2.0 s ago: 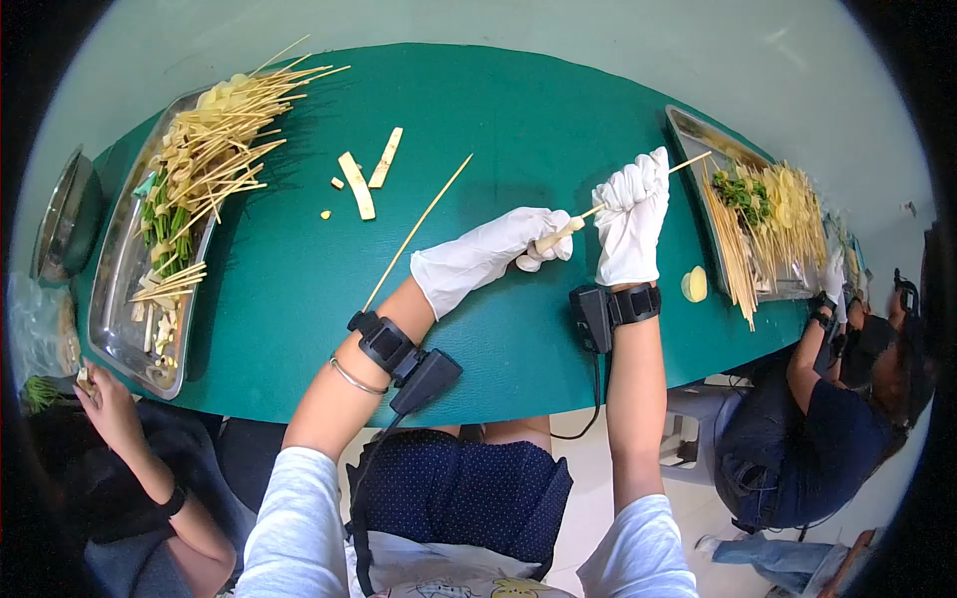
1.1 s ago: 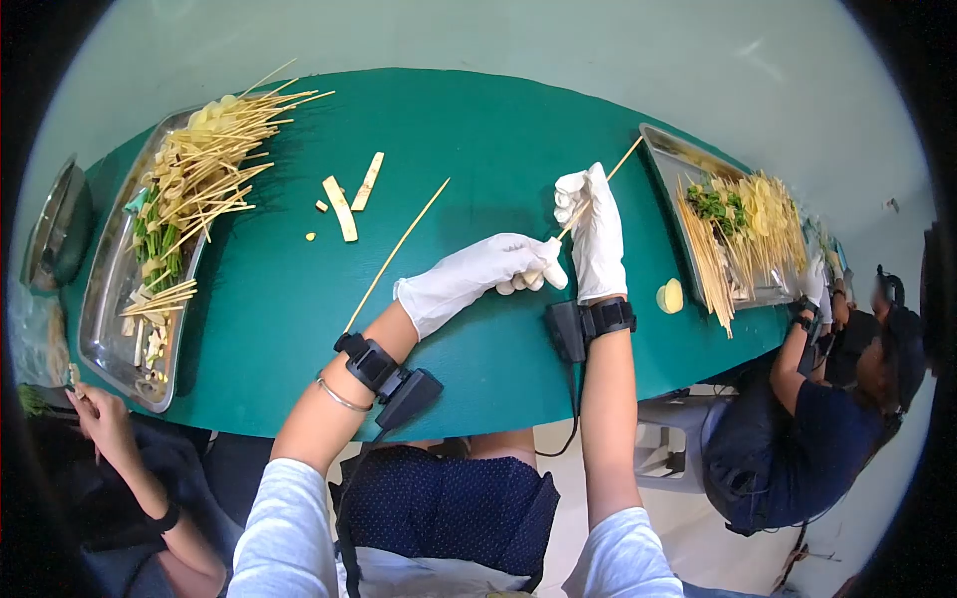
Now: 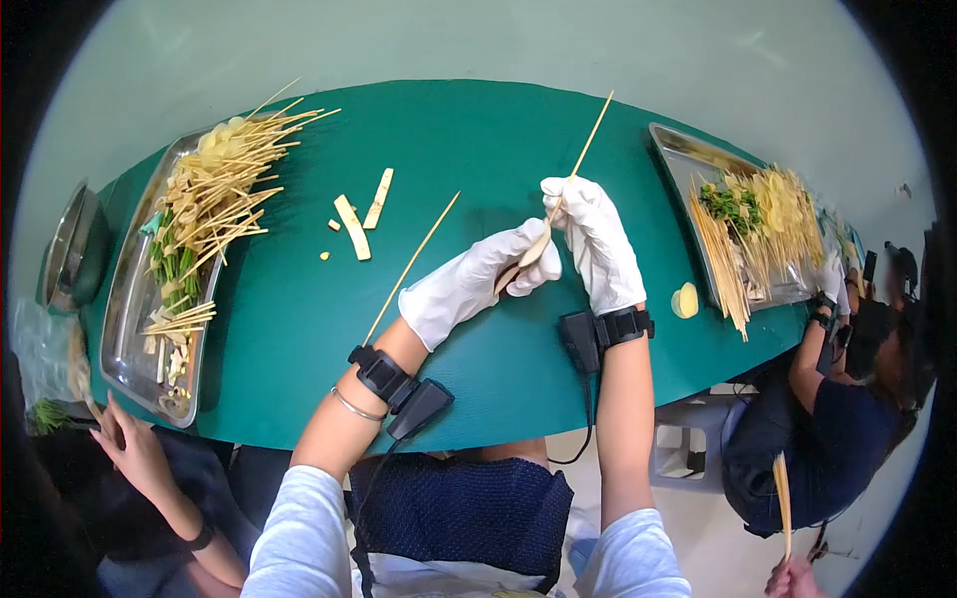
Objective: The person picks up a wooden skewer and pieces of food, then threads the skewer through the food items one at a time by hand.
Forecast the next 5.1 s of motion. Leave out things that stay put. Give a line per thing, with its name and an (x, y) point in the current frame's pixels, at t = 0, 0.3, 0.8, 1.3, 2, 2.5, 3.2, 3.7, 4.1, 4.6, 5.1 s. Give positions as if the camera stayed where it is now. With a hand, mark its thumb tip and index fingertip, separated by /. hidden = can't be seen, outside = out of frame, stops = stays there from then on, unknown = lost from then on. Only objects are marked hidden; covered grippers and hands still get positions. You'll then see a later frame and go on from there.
wooden skewer: (574, 173) (577, 178) (575, 172) (574, 179) (582, 174) (569, 182) (581, 173) (570, 184) (584, 185) (607, 174) (607, 181)
purple-skinned eggplant slice: (532, 253) (529, 259) (530, 244) (541, 255) (531, 239) (529, 246) (528, 240) (528, 240) (526, 225) (522, 215) (515, 213)
left hand: (533, 219)/(552, 269) (538, 224)/(542, 269) (538, 215)/(547, 254) (546, 227)/(554, 265) (533, 222)/(531, 251) (537, 228)/(532, 258) (532, 216)/(530, 255) (531, 214)/(532, 252) (511, 196)/(540, 210) (538, 222)/(531, 193) (532, 225)/(526, 198)
right hand: (569, 192)/(549, 184) (570, 196)/(552, 191) (573, 182)/(552, 176) (579, 182)/(557, 176) (570, 191)/(551, 191) (559, 196)/(548, 204) (578, 185)/(555, 179) (572, 191)/(553, 188) (591, 178)/(573, 180) (590, 178)/(578, 173) (584, 184)/(568, 181)

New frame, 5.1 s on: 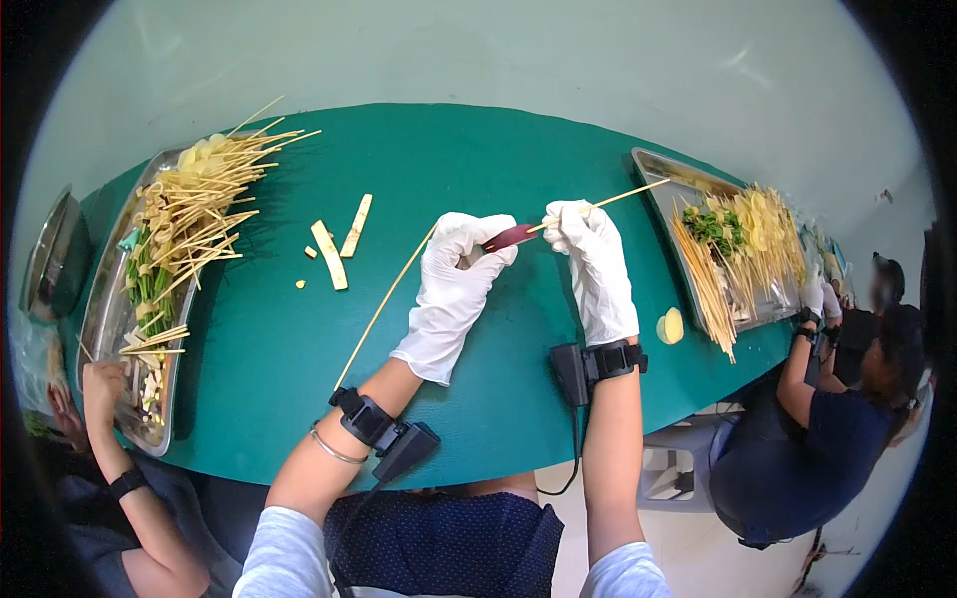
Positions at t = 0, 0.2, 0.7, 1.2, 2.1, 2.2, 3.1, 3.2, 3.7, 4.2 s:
wooden skewer: (592, 208) (591, 210) (582, 218) (590, 202) (573, 220) (576, 217) (583, 215) (580, 217) (581, 218) (588, 203)
right hand: (569, 212)/(552, 208) (567, 214)/(552, 214) (560, 214)/(555, 223) (592, 199)/(574, 191) (583, 210)/(571, 210) (584, 207)/(571, 206) (598, 206)/(582, 200) (597, 206)/(581, 201) (598, 204)/(583, 202) (584, 202)/(569, 190)

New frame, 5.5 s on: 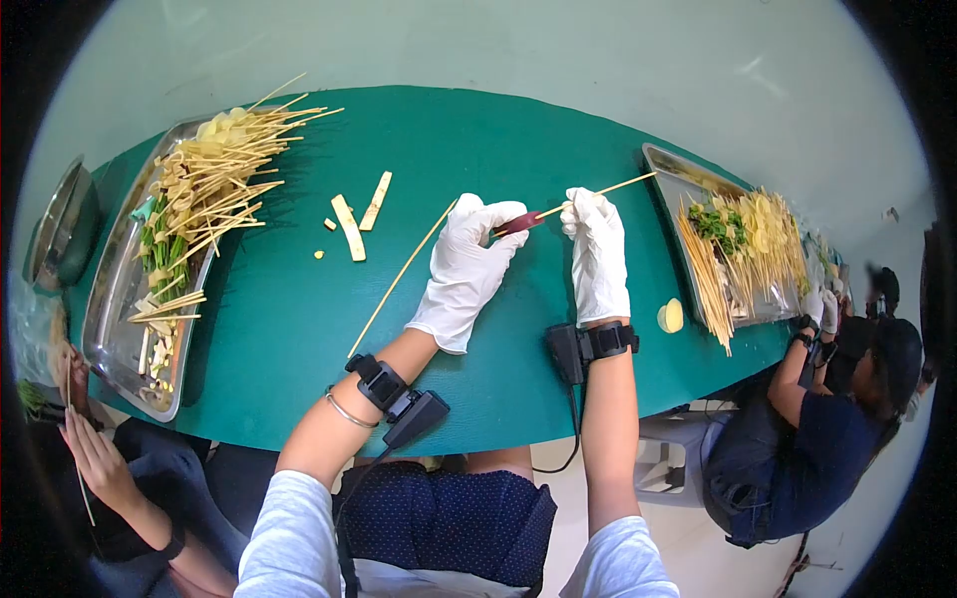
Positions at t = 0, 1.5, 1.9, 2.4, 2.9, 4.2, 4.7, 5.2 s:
wooden skewer: (582, 200) (590, 196) (563, 207) (563, 208) (556, 214) (572, 204) (574, 215) (597, 231)
purple-skinned eggplant slice: (508, 227) (541, 254) (548, 277) (546, 274) (539, 268) (544, 268) (536, 277) (539, 288)
left hand: (520, 237)/(519, 214) (543, 259)/(548, 251) (553, 274)/(557, 280) (549, 272)/(555, 279) (545, 261)/(546, 274) (546, 247)/(558, 272) (539, 261)/(542, 293) (558, 290)/(542, 300)
right hand: (583, 196)/(572, 192) (590, 192)/(575, 189) (561, 200)/(547, 210) (569, 198)/(552, 193) (563, 204)/(548, 203) (578, 194)/(555, 194) (589, 193)/(568, 207) (603, 191)/(590, 219)

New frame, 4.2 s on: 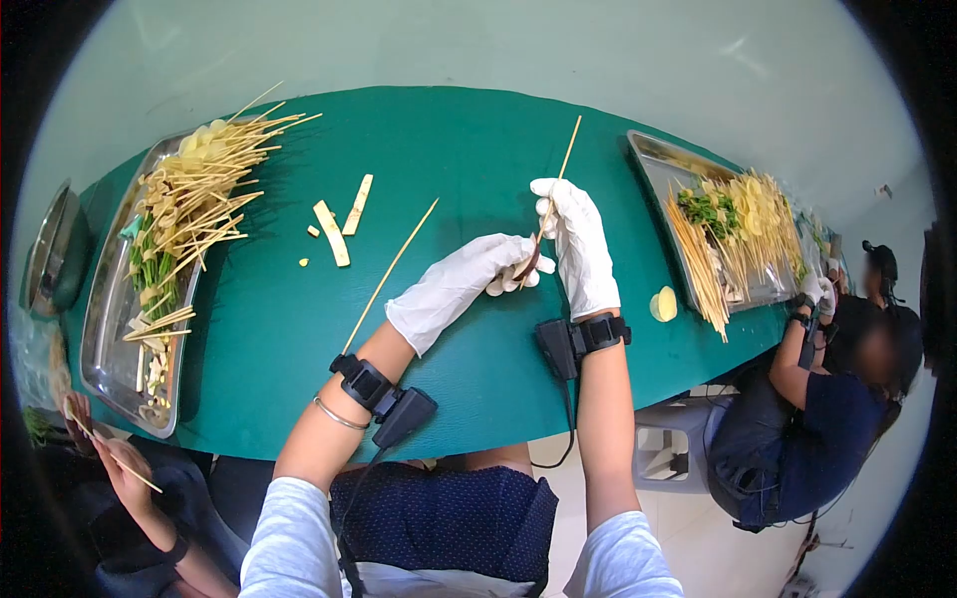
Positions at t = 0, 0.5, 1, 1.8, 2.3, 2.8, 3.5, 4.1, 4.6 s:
wooden skewer: (555, 196) (558, 207) (582, 222) (586, 219) (584, 237) (586, 232) (589, 233) (589, 233) (593, 227)
purple-skinned eggplant slice: (529, 263) (521, 272) (525, 284) (517, 268) (520, 282) (526, 281) (525, 288) (525, 289) (522, 280)
left hand: (529, 242)/(544, 267) (524, 256)/(529, 289) (544, 285)/(529, 295) (536, 275)/(518, 264) (544, 285)/(528, 289) (540, 274)/(526, 304) (543, 268)/(531, 301) (542, 266)/(532, 301) (538, 256)/(527, 291)
right hand: (560, 186)/(537, 187) (572, 184)/(552, 200) (586, 181)/(574, 210) (620, 183)/(581, 205) (625, 188)/(593, 215) (622, 189)/(592, 215) (628, 188)/(603, 210) stops

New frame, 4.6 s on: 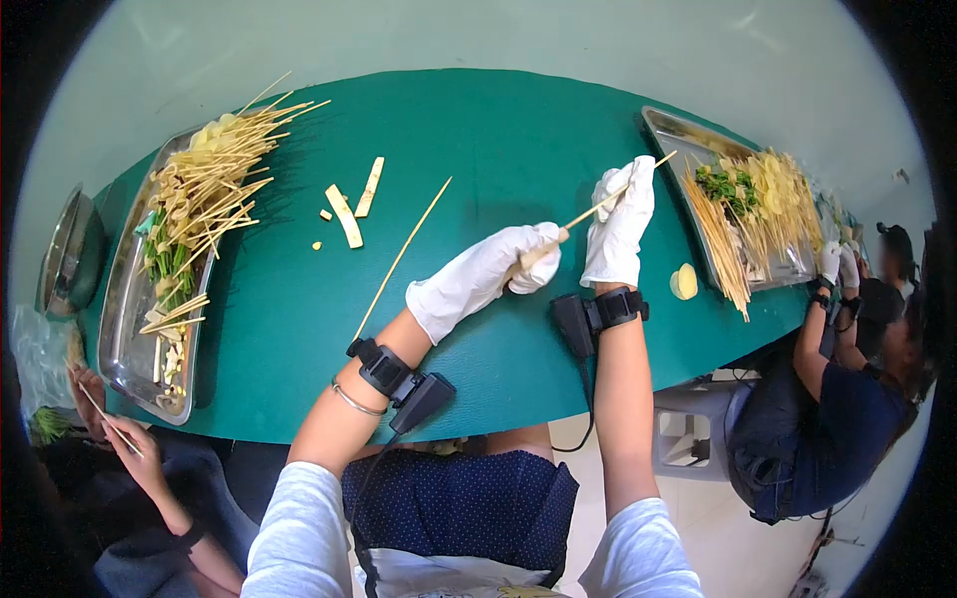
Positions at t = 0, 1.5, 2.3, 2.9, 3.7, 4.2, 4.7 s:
wooden skewer: (609, 200) (582, 181) (607, 211) stops
purple-skinned eggplant slice: (537, 254) (523, 237) (525, 233) (531, 224) (534, 233) (533, 243) (535, 233)
left hand: (553, 230)/(542, 266) (535, 217)/(531, 261) (550, 237)/(532, 238) (546, 240)/(542, 220) (553, 239)/(546, 220) (543, 234)/(546, 241) (547, 236)/(549, 230)
right hand: (646, 160)/(622, 180) (609, 158)/(587, 155) (650, 161)/(640, 198) (658, 167)/(646, 202) (641, 160)/(624, 194) (625, 161)/(612, 194) (633, 162)/(620, 197)

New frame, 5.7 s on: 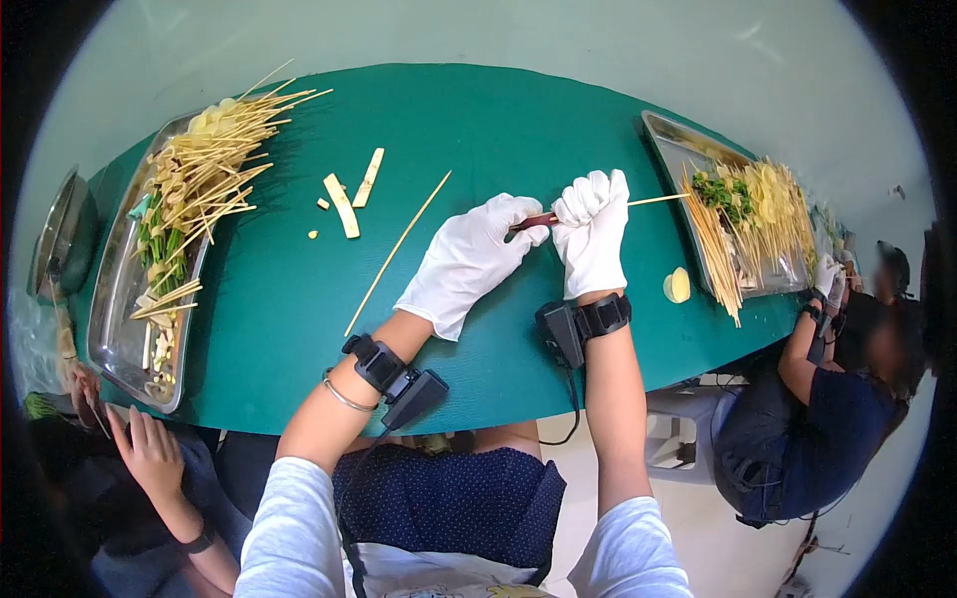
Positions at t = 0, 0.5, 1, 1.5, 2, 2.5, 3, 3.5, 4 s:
wooden skewer: (601, 209) (612, 203) (602, 204) (614, 201) (611, 208) (599, 214) (620, 205) (600, 210) (613, 204)
left hand: (542, 229)/(534, 212) (542, 224)/(531, 232) (536, 228)/(523, 215) (551, 232)/(545, 217) (552, 235)/(543, 214) (544, 238)/(539, 213) (546, 229)/(548, 242) (545, 235)/(534, 216) (543, 230)/(542, 239)
right hand: (619, 167)/(604, 200) (636, 159)/(617, 201) (623, 161)/(604, 198) (647, 155)/(625, 195) (659, 165)/(642, 201) (630, 171)/(623, 203) (660, 162)/(637, 205) (639, 166)/(623, 202) (652, 163)/(631, 203)

